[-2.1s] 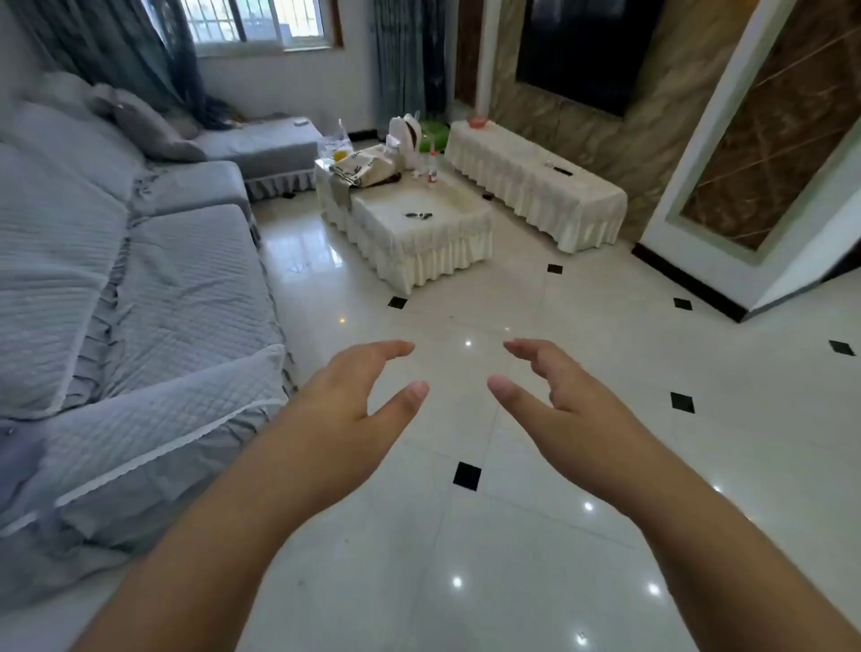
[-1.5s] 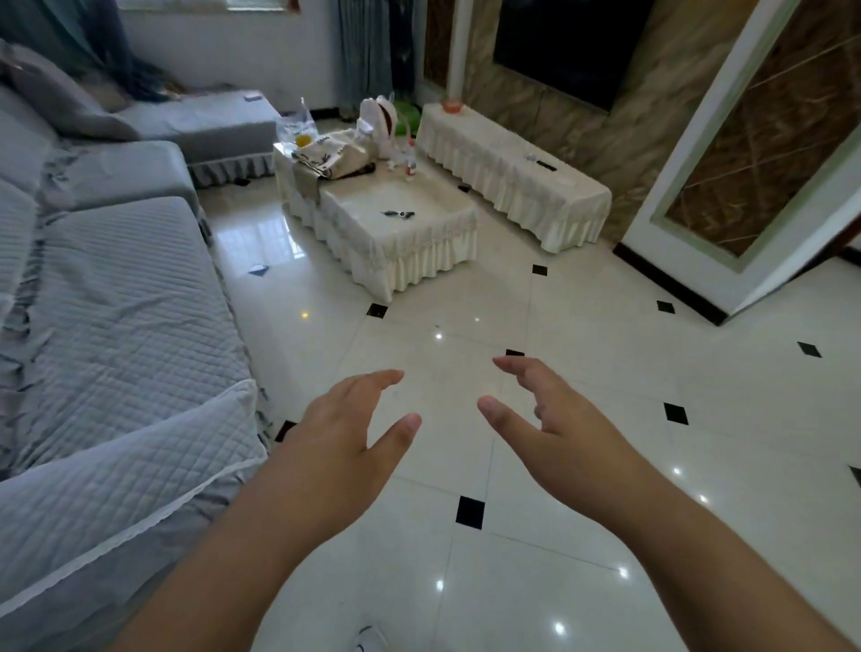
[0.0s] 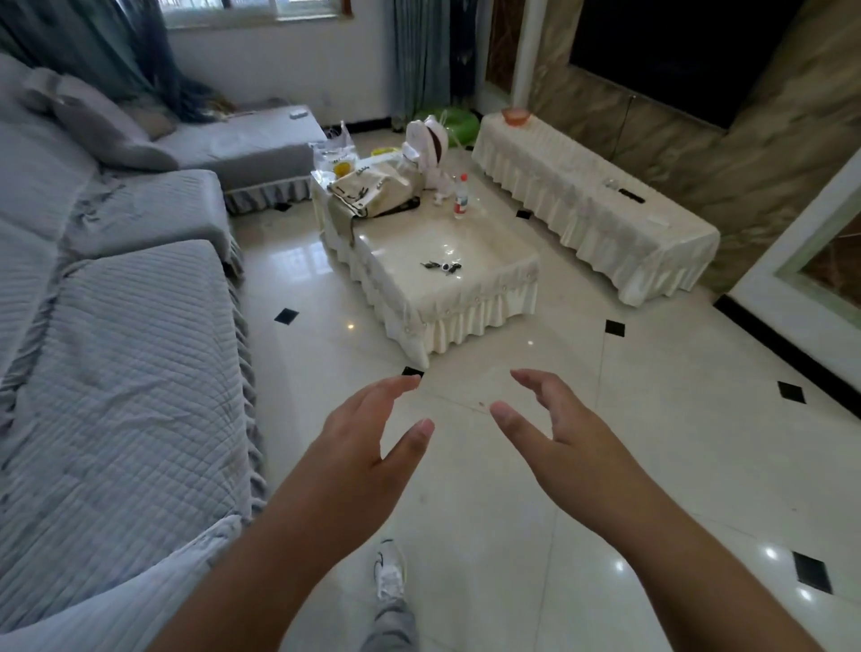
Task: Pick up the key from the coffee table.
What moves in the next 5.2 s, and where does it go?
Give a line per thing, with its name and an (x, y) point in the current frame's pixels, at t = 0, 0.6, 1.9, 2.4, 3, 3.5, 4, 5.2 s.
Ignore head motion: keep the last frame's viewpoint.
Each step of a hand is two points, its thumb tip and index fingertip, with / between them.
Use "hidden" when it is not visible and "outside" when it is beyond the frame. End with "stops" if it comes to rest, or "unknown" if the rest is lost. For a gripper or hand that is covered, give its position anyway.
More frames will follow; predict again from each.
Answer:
left hand: (428, 426)/(421, 372) (400, 218)/(401, 200) (457, 132)/(452, 125) (446, 116)/(443, 112) (451, 137)/(441, 136) (438, 181)/(429, 181) (434, 226)/(426, 227) (434, 237)/(426, 234)
right hand: (500, 403)/(512, 365) (452, 209)/(469, 202) (479, 133)/(482, 134) (463, 117)/(468, 118) (468, 135)/(469, 138) (455, 190)/(456, 185) (447, 247)/(447, 242) (443, 253)/(447, 254)

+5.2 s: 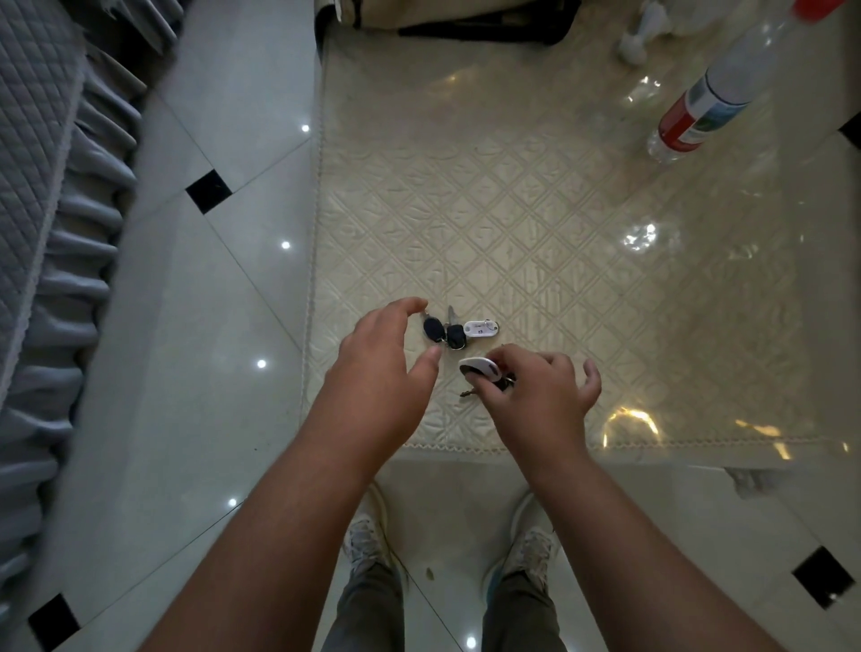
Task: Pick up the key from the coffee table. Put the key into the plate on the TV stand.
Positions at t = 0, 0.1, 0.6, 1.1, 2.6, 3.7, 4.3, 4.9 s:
white oval key fob with black center: (479, 368) (476, 359) (455, 314) (421, 296) hidden hidden hidden hidden
left hand: (439, 344)/(425, 295) (449, 343)/(443, 293) (470, 315)/(464, 287) (434, 297)/(427, 286) unknown
right hand: (470, 368)/(487, 371) (467, 359)/(482, 358) (461, 323)/(464, 302) (510, 386)/(517, 368) unknown

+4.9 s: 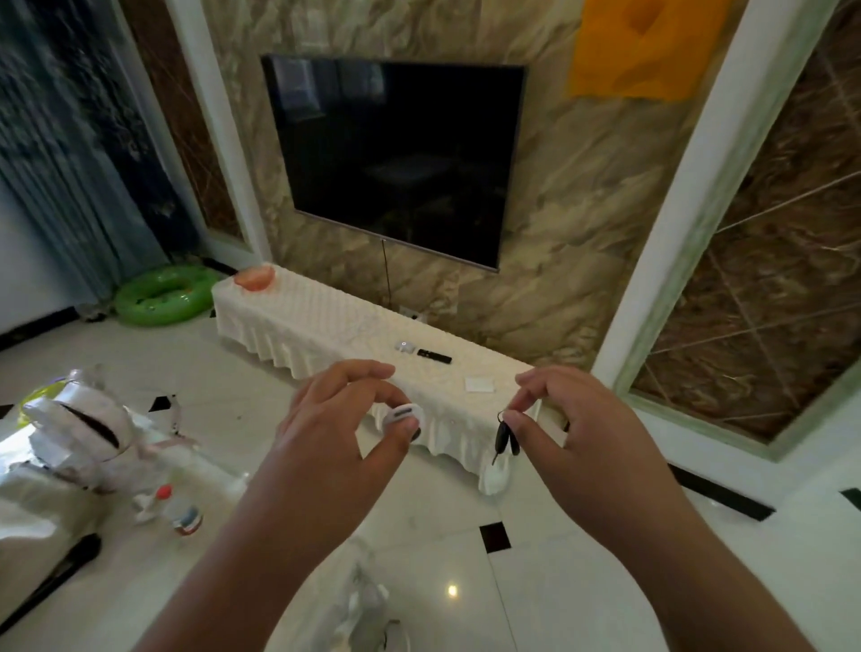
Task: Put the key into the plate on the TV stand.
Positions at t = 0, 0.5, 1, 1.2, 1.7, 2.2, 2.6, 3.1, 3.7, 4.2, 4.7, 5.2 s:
white oval key fob with black center: (404, 419) (399, 303) (329, 259) (297, 249) (282, 212) (248, 212) (177, 198) (140, 182) (109, 164) (64, 160) (78, 158) (99, 137)
pair of black-headed keys on a ring: (506, 438) (465, 304) (369, 259) (341, 246) (318, 204) (279, 206) (208, 193) (168, 183) (137, 170) (90, 159) (108, 164) (122, 146)
left hand: (412, 424)/(407, 413) (403, 298)/(401, 293) (332, 253)/(330, 251) (303, 245)/(300, 241) (289, 210)/(283, 205) (254, 209)/(251, 206) (182, 195)/(178, 192) (144, 179)/(140, 176) (112, 160)/(110, 159) (66, 156)/(64, 156) (81, 155)/(79, 154) (101, 135)/(101, 135)
right hand: (506, 414)/(512, 419) (468, 295)/(470, 294) (367, 244)/(368, 245) (338, 233)/(339, 233) (315, 193)/(317, 192) (274, 193)/(277, 193) (206, 182)/(207, 181) (165, 173)/(165, 170) (129, 155)/(129, 153) (83, 143)/(86, 144) (99, 150)/(101, 151) (117, 134)/(118, 135)

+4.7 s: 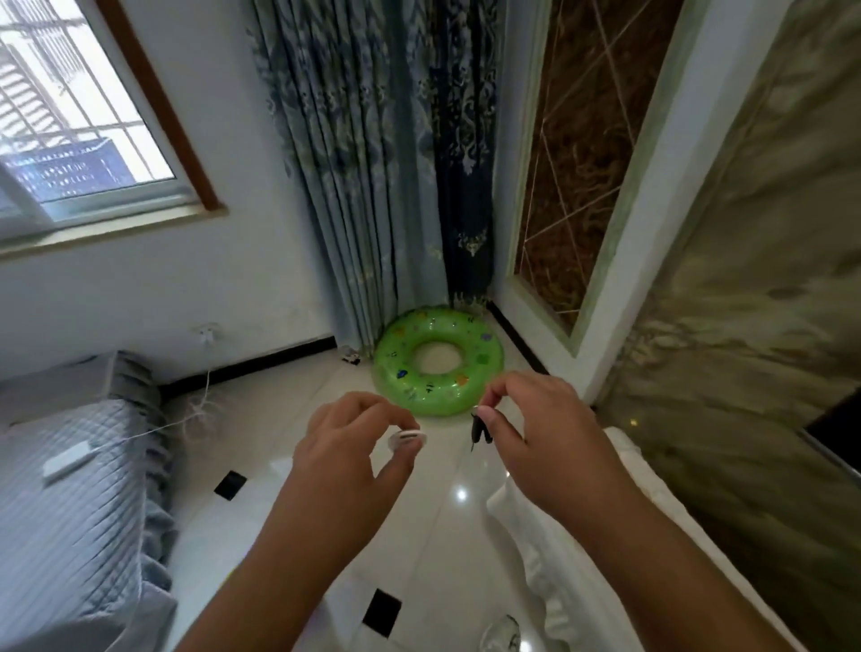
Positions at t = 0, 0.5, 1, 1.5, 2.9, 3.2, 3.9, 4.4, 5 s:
white oval key fob with black center: (408, 438) (470, 296) (606, 286) (659, 341) (600, 497) (603, 507) (601, 519) stops
pair of black-headed keys on a ring: (480, 429) (511, 300) (661, 299) (709, 366) (601, 540) (617, 518) stops
left hand: (420, 442)/(416, 433) (488, 287)/(484, 282) (617, 274)/(619, 267) (669, 321)/(676, 319) (617, 487)/(613, 485) (617, 491)/(616, 490) (621, 476)/(628, 470) (743, 416)/(761, 399) outside
right hand: (479, 406)/(483, 411) (525, 273)/(526, 275) (678, 269)/(681, 270) (727, 333)/(729, 336) (615, 529)/(612, 529) (632, 524)/(634, 520) (648, 500)/(665, 497) (755, 431)/(797, 431) outside

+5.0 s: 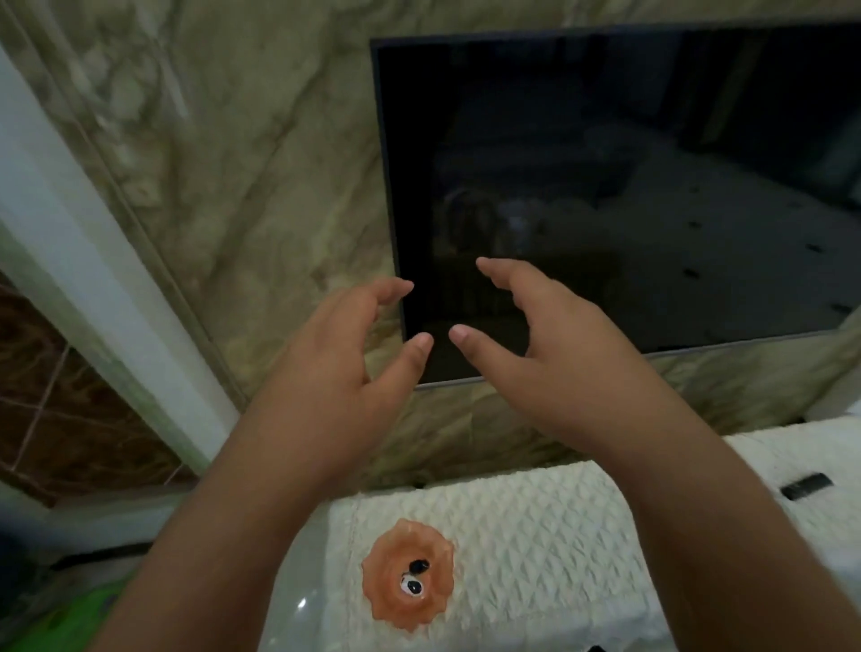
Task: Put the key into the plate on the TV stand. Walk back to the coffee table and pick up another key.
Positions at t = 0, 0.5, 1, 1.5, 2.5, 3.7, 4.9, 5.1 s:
left hand: (429, 341)/(417, 282) (489, 353)/(522, 274) outside unknown
right hand: (458, 330)/(480, 246) (577, 343)/(668, 251) unknown

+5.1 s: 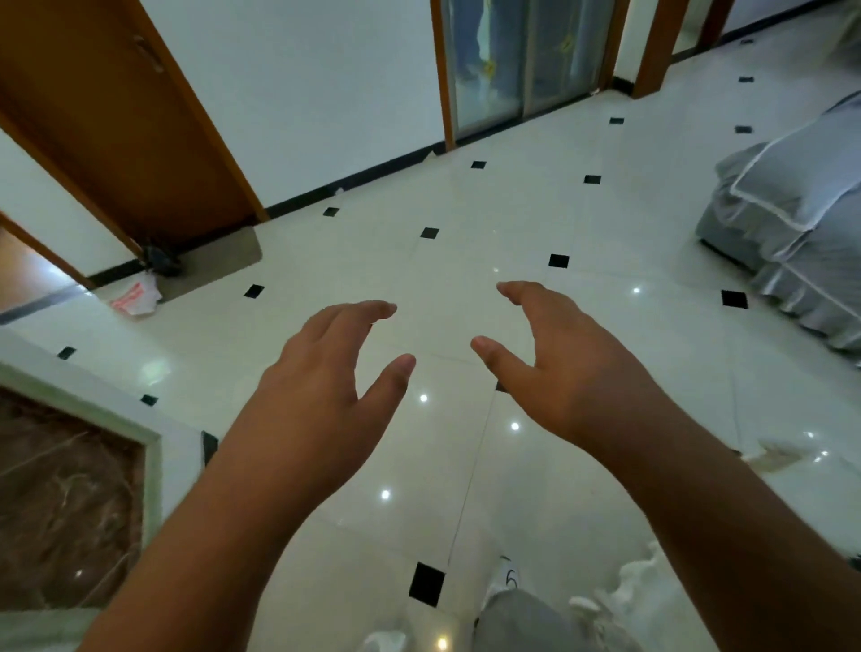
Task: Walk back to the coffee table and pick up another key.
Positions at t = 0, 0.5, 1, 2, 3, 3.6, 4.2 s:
left hand: (413, 362)/(394, 300) (532, 215)/(537, 178) (615, 146)/(642, 124) outside outside outside outside
right hand: (480, 336)/(502, 278) (586, 218)/(622, 186) (663, 164)/(723, 151) outside outside outside outside

